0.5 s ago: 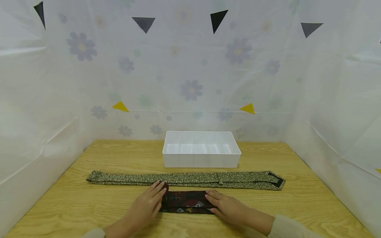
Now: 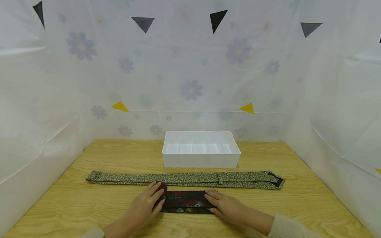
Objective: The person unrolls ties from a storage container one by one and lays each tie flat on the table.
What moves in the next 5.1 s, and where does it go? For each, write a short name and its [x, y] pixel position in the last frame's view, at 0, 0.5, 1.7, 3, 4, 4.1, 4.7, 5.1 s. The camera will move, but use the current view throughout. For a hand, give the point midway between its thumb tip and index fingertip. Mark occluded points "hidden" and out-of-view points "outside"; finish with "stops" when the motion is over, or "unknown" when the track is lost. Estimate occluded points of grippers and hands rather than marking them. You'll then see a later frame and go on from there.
dark maroon patterned tie: [183, 201] [182, 201] [180, 201] [177, 201] [174, 200] stops
left hand: [166, 196] [164, 196] [157, 192] [148, 192] [142, 192] [141, 192] [138, 190] [134, 191]

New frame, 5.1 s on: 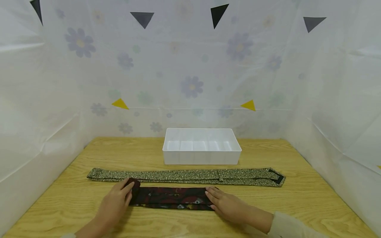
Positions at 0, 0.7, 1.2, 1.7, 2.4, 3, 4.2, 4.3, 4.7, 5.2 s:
dark maroon patterned tie: [171, 198] [170, 197] [169, 197] [168, 197] [166, 197] [165, 197] [162, 197] stops
left hand: [135, 188] [133, 189] [131, 186] [128, 188] [124, 188] [118, 185] [114, 186] [114, 186] [112, 187] [107, 185]

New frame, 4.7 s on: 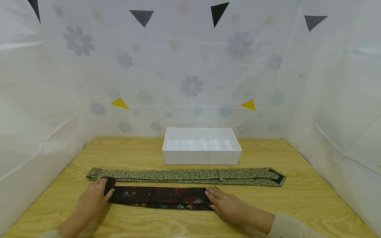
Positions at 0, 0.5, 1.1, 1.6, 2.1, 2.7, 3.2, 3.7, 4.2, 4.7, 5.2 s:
dark maroon patterned tie: [161, 197] [159, 197] [158, 196] [156, 196] [155, 196] stops
left hand: [111, 187] [106, 184] [101, 183] [96, 184] [95, 188] [88, 185] [85, 183] [84, 184] [83, 183] stops

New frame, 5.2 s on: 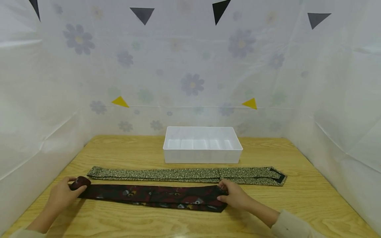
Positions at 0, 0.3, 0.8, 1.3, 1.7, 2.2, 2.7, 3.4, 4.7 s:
dark maroon patterned tie: [153, 195] [154, 196] [158, 196] [165, 195] [170, 196] [174, 196] [180, 196] [190, 196] [208, 198]
left hand: [81, 182] [81, 182] [83, 181] [89, 181] [94, 180] [98, 181] [103, 181] [113, 180] [130, 182]
right hand: [219, 195] [220, 194] [225, 193] [232, 192] [237, 193] [242, 192] [248, 191] [258, 190] [277, 191]

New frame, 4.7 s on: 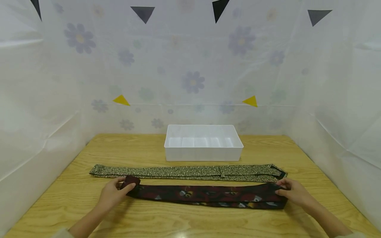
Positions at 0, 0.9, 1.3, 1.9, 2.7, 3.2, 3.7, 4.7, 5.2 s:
dark maroon patterned tie: [209, 195] [220, 196] [225, 197] [228, 197] [228, 198] [228, 197] [227, 197] stops
left hand: [132, 180] [142, 182] [146, 183] [150, 186] [148, 186] [152, 188] [151, 190] [148, 193] [146, 192]
right hand: [278, 188] [289, 190] [294, 190] [297, 192] [290, 192] [269, 196] [267, 199] stops

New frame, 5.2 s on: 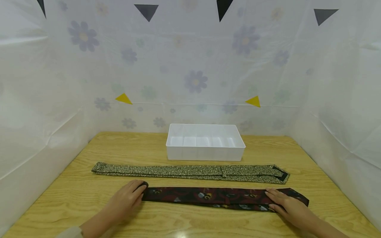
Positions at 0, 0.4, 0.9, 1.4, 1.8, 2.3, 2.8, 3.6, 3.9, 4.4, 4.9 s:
dark maroon patterned tie: [225, 197] [224, 197] [222, 197] [221, 197] [220, 197] [219, 197] [217, 197] [216, 197] [214, 197] stops
left hand: [147, 191] [146, 191] [142, 191] [140, 188] [136, 188] [136, 191] [133, 189] [127, 189] [127, 190] [122, 187] [119, 187]

